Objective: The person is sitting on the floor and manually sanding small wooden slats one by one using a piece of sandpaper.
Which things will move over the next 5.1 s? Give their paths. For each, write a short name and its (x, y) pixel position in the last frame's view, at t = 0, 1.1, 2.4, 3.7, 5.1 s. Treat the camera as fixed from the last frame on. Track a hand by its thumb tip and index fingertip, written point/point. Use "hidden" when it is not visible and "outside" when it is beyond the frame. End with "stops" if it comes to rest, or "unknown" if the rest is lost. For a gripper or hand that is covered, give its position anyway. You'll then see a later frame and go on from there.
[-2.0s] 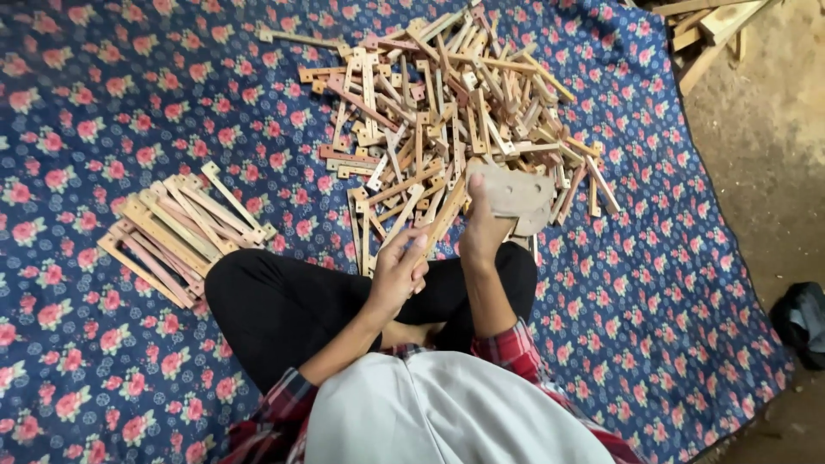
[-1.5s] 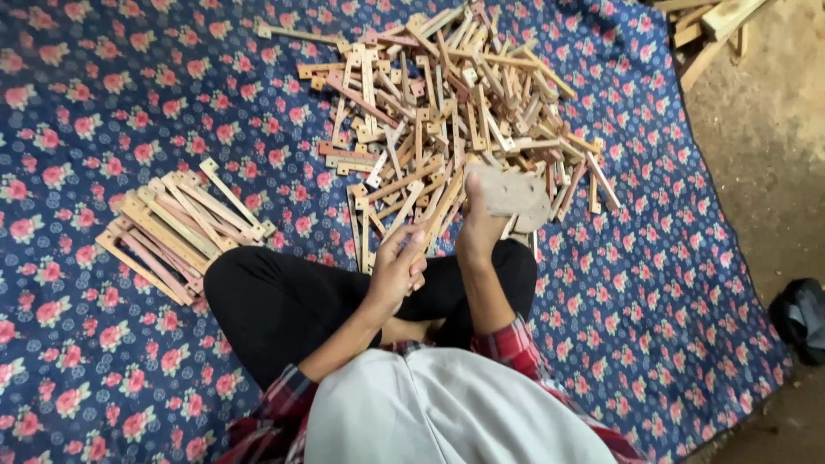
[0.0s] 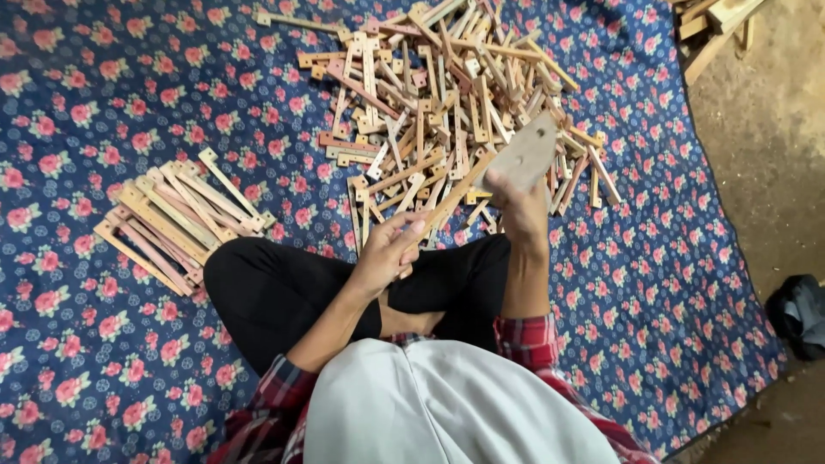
folded half-round sandpaper: (523, 155) (479, 173) (469, 171) (499, 183) (506, 169)
wooden slat with holes: (447, 206) (425, 214) (419, 218) (442, 210) (434, 206)
left hand: (422, 224)/(429, 218) (409, 230)/(414, 220) (410, 222)/(416, 217) (422, 238)/(429, 227) (411, 238)/(421, 226)
right hand: (489, 167)/(509, 167) (462, 171)/(477, 170) (446, 177)/(492, 149) (477, 177)/(541, 181) (459, 179)/(553, 163)

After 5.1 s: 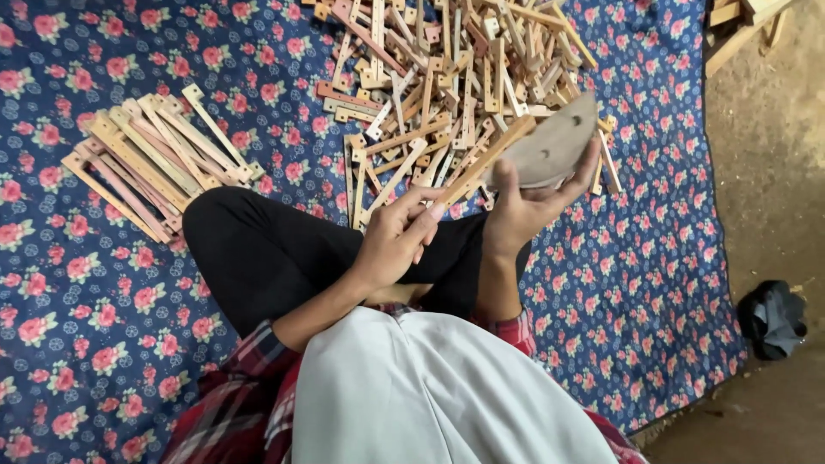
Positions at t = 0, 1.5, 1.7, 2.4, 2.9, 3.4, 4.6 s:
folded half-round sandpaper: (550, 147) (479, 157) (494, 145) (459, 159) (474, 152) (510, 144) (530, 146)
wooden slat with holes: (467, 178) (435, 194) (431, 193) (423, 196) (431, 192) (451, 182) (460, 184)
left hand: (439, 210)/(448, 198) (429, 202)/(436, 198) (422, 204)/(429, 199) (416, 204)/(418, 199) (416, 206)/(423, 199) (428, 206)/(435, 202) (434, 211)/(441, 203)
right hand: (497, 152)/(601, 147) (455, 173)/(524, 136) (461, 153)/(521, 129) (439, 169)/(479, 145) (459, 161)/(497, 141) (496, 148)/(545, 133) (507, 150)/(560, 128)

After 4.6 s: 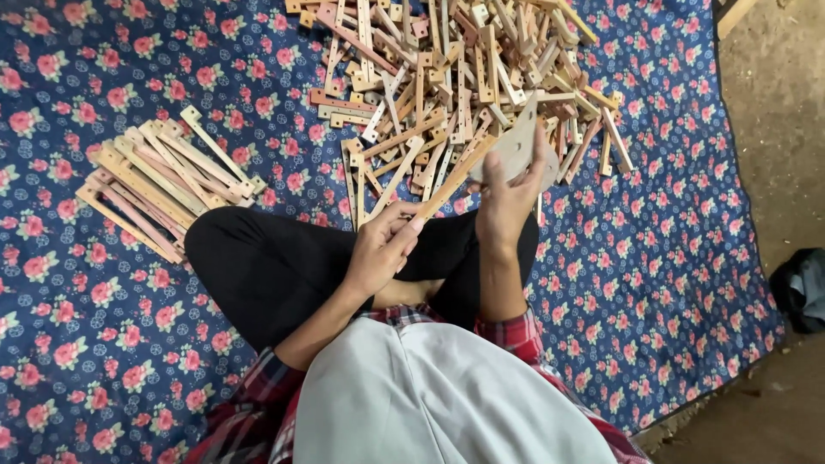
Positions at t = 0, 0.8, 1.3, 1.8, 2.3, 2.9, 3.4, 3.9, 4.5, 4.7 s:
folded half-round sandpaper: (512, 147) (499, 151) (441, 211) (447, 177) (509, 155) (490, 176) (514, 155) (536, 165) (464, 189) (482, 173)
wooden slat with holes: (442, 193) (409, 200) (368, 148) (413, 180) (432, 195) (433, 200) (438, 204) (410, 191) (434, 183) (432, 185)
left hand: (417, 224)/(425, 213) (316, 161)/(410, 191) (407, 193)/(408, 171) (407, 230)/(406, 237) (414, 241)/(418, 221) (410, 242)/(416, 223) (414, 246)/(419, 224) (394, 230)/(408, 200) (406, 234)/(412, 209) (410, 234)/(413, 207)
right hand: (488, 153)/(542, 124) (475, 177)/(495, 158) (421, 211)/(433, 211) (411, 196)/(436, 188) (463, 143)/(523, 141) (441, 175)/(487, 160) (481, 145)/(514, 143) (520, 150)/(529, 154) (425, 192)/(444, 199) (446, 169)/(464, 179)

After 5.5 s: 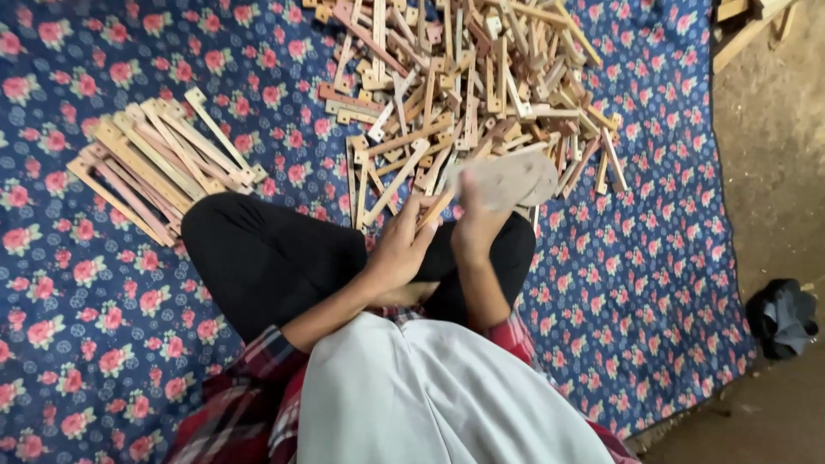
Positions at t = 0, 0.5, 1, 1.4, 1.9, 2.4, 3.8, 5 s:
folded half-round sandpaper: (500, 179) (497, 166) (473, 191) (474, 192) (520, 159) (485, 182) (518, 165) (507, 165)
right hand: (458, 169)/(493, 163) (459, 159)/(485, 155) (440, 188)/(470, 182) (436, 194)/(469, 187) (480, 141)/(512, 146) (453, 165)/(489, 160) (496, 141)/(514, 148) (480, 142)/(503, 146)

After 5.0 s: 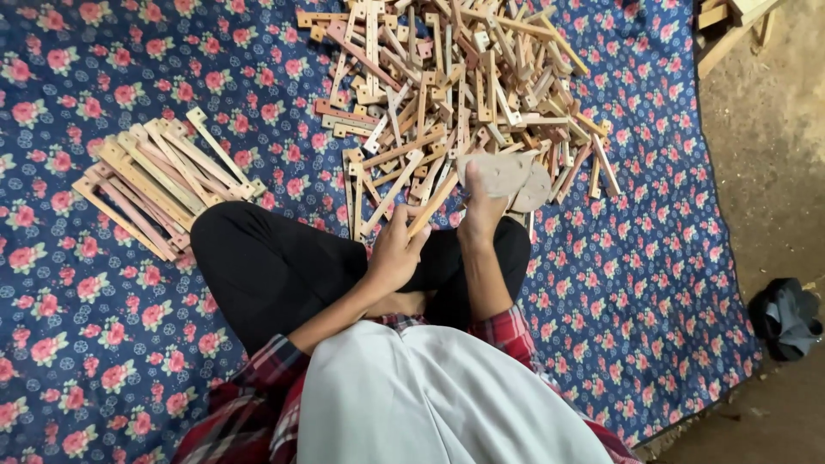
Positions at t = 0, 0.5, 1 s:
right hand: (469, 153)/(491, 156) (473, 164)/(504, 160) (479, 166)/(506, 166)

